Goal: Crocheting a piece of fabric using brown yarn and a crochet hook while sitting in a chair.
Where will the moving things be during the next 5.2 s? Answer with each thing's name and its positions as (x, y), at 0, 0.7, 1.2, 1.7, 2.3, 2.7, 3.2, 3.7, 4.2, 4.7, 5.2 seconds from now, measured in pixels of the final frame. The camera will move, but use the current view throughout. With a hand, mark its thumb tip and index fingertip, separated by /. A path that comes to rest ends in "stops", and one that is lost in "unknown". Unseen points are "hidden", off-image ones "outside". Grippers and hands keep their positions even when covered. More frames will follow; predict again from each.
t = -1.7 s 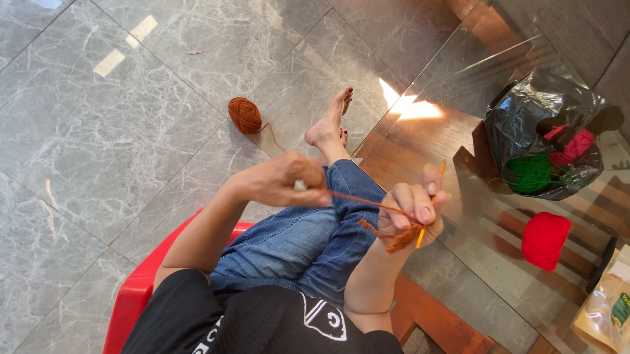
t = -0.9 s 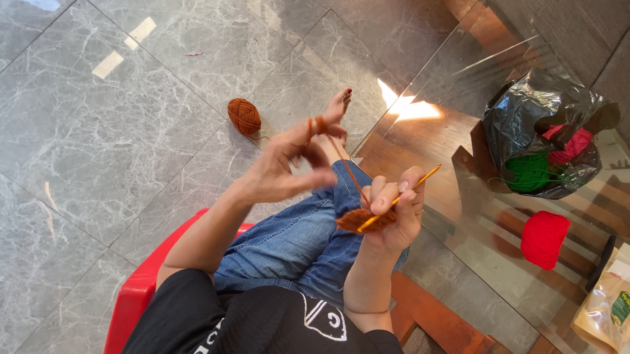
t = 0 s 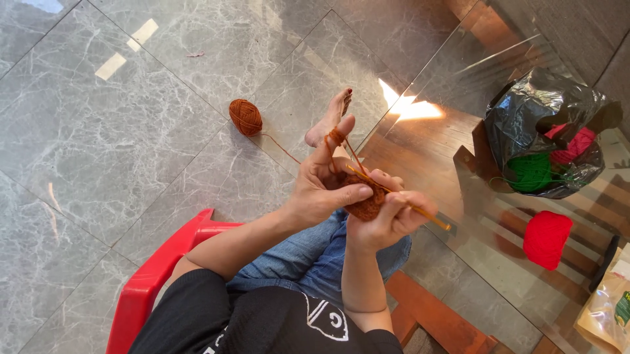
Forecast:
orange crochet hook: (399, 198) (387, 202) (402, 217) (406, 221) (415, 218) (411, 217) (386, 184) (396, 179) (405, 186) stops
brown crocheted piece: (362, 198) (350, 186) (335, 185) (327, 191) (337, 192) (328, 196) (352, 183) (363, 194) (385, 215) (370, 204) (367, 199)
left hand: (370, 194)/(349, 119) (358, 186)/(351, 122) (349, 182)/(348, 130) (342, 192)/(363, 145) (350, 190)/(357, 159) (342, 191)/(362, 164) (364, 182)/(357, 142) (342, 180)/(339, 167) (296, 175)/(288, 190) (347, 170)/(337, 113) (358, 199)/(357, 138)
right hand: (404, 198)/(405, 202) (382, 203)/(390, 203) (404, 219)/(409, 217) (412, 222)/(414, 222) (417, 218)/(420, 218) (418, 220)/(421, 218) (394, 187)/(397, 187) (410, 176)/(407, 176) (419, 178)/(411, 177) (419, 180)/(417, 181) (411, 184)/(413, 185)

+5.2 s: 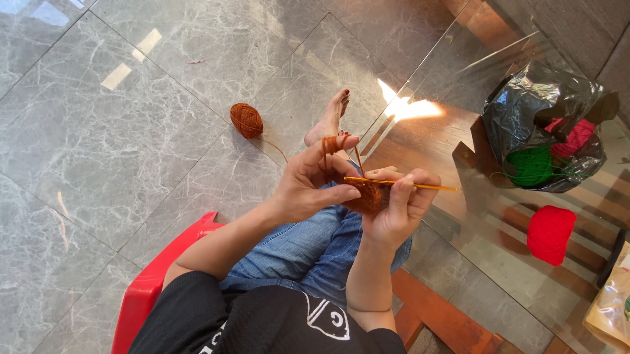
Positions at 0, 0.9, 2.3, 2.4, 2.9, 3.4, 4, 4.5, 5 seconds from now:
orange crochet hook: (400, 183) (407, 190) (385, 221) (375, 215) (356, 194) (379, 211) (394, 182) (396, 200) (383, 202)
brown crocheted piece: (364, 196) (350, 189) (349, 181) (348, 179) (340, 180) (330, 175) (340, 188) (331, 186) (335, 173)
left hand: (356, 196)/(353, 136) (353, 197)/(354, 164) (361, 184)/(355, 167) (361, 180)/(353, 154) (343, 173)/(337, 140) (338, 167)/(338, 145) (341, 182)/(343, 164) (338, 182)/(336, 165) (341, 166)/(326, 154)
right hand: (408, 180)/(410, 181) (419, 189)/(417, 185) (379, 227)/(389, 223) (372, 226)/(383, 224) (345, 198)/(356, 201) (374, 210)/(380, 213) (405, 180)/(409, 179) (394, 196)/(404, 200) (384, 206)/(393, 207)

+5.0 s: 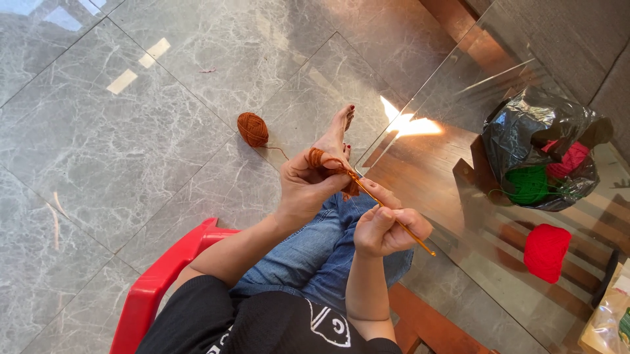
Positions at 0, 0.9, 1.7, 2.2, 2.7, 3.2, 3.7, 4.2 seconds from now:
orange crochet hook: (391, 212) (362, 228) (371, 205) (371, 197) (369, 193) (367, 201) (373, 214) (377, 214)
brown crocheted piece: (345, 183) (313, 214) (341, 228) (349, 196) (341, 194) (338, 184) (337, 200) (321, 199)
left hand: (351, 176)/(337, 165) (299, 217)/(291, 240) (333, 223)/(322, 199) (354, 197)/(339, 136) (366, 194)/(340, 145) (351, 191)/(336, 141) (345, 203)/(339, 140) (330, 198)/(326, 136)
right hand: (392, 217)/(399, 218) (369, 232)/(367, 229) (384, 203)/(377, 201) (381, 198)/(383, 199) (376, 193)/(373, 195) (360, 198)/(365, 200) (374, 216)/(375, 214) (381, 216)/(383, 214)

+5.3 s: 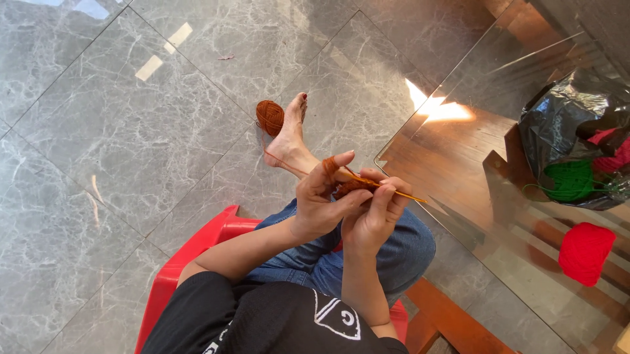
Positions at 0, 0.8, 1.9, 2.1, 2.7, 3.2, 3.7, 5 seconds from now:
orange crochet hook: (386, 188) (392, 189) (389, 191) (370, 190) (398, 196) (419, 198) (417, 204) (397, 201)
brown crocheted piece: (354, 187) (339, 200) (332, 190) (351, 178) (379, 213) (398, 213) (394, 219) (364, 198)
left hand: (367, 196)/(347, 151) (354, 197)/(357, 152) (355, 197)/(362, 164) (362, 184)/(343, 142) (325, 161)/(333, 157) (296, 225)/(281, 230) (271, 162)/(274, 201) (358, 192)/(357, 140)
right hand: (393, 188)/(386, 188) (403, 188)/(398, 189) (402, 188)/(396, 189) (378, 192)/(371, 193) (413, 194)/(405, 193) (438, 199)/(429, 199) (437, 205)/(425, 205) (406, 208)/(398, 201)

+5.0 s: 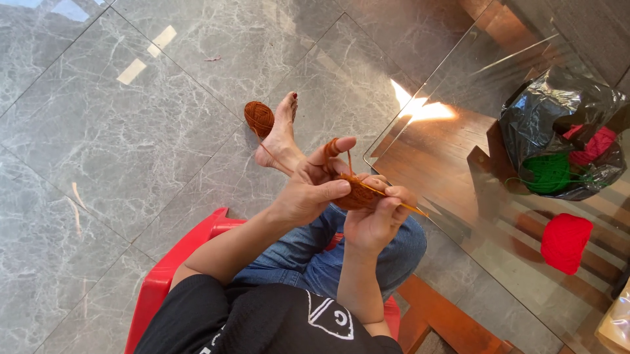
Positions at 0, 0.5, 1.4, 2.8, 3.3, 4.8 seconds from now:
orange crochet hook: (386, 196) (393, 199) (400, 211) (337, 311) (368, 283) (346, 299)
brown crocheted piece: (354, 194) (341, 198) (329, 198) (298, 295) (299, 297) (302, 266)
left hand: (349, 188)/(346, 138) (346, 205)/(349, 157) (342, 206)/(350, 165) (292, 286)/(296, 232) (294, 300)/(306, 261) (310, 256)/(300, 224)
right hand: (395, 202)/(387, 196) (407, 200)/(398, 197) (404, 212)/(396, 206) (338, 313)/(344, 304) (381, 291)/(372, 278) (342, 298)/(342, 287)

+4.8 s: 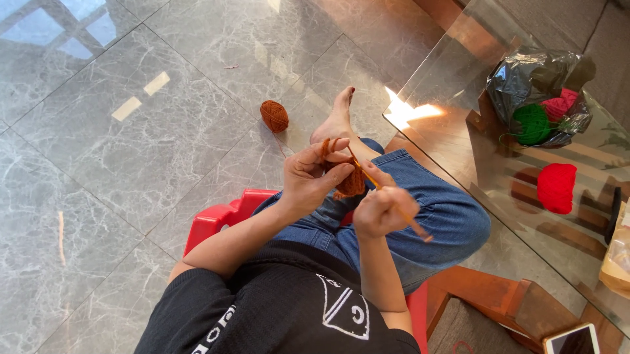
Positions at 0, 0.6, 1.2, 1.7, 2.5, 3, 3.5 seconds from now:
orange crochet hook: (390, 197) (396, 190) (430, 221) (444, 205) (423, 208) (416, 207) (438, 225)
brown crocheted piece: (348, 180) (375, 190) (387, 194) (392, 206) (395, 204) (398, 200) (395, 211)
left hand: (354, 170)/(346, 140) (384, 177)/(377, 142) (398, 184)/(401, 153) (401, 192)/(408, 173) (414, 205)/(403, 129) (412, 198)/(403, 136) (400, 211)/(403, 133)
right hand: (388, 192)/(385, 191) (396, 192)/(400, 191) (430, 216)/(418, 216) (455, 206)/(450, 202) (422, 206)/(426, 205) (406, 201)/(414, 205) (444, 231)/(438, 226)

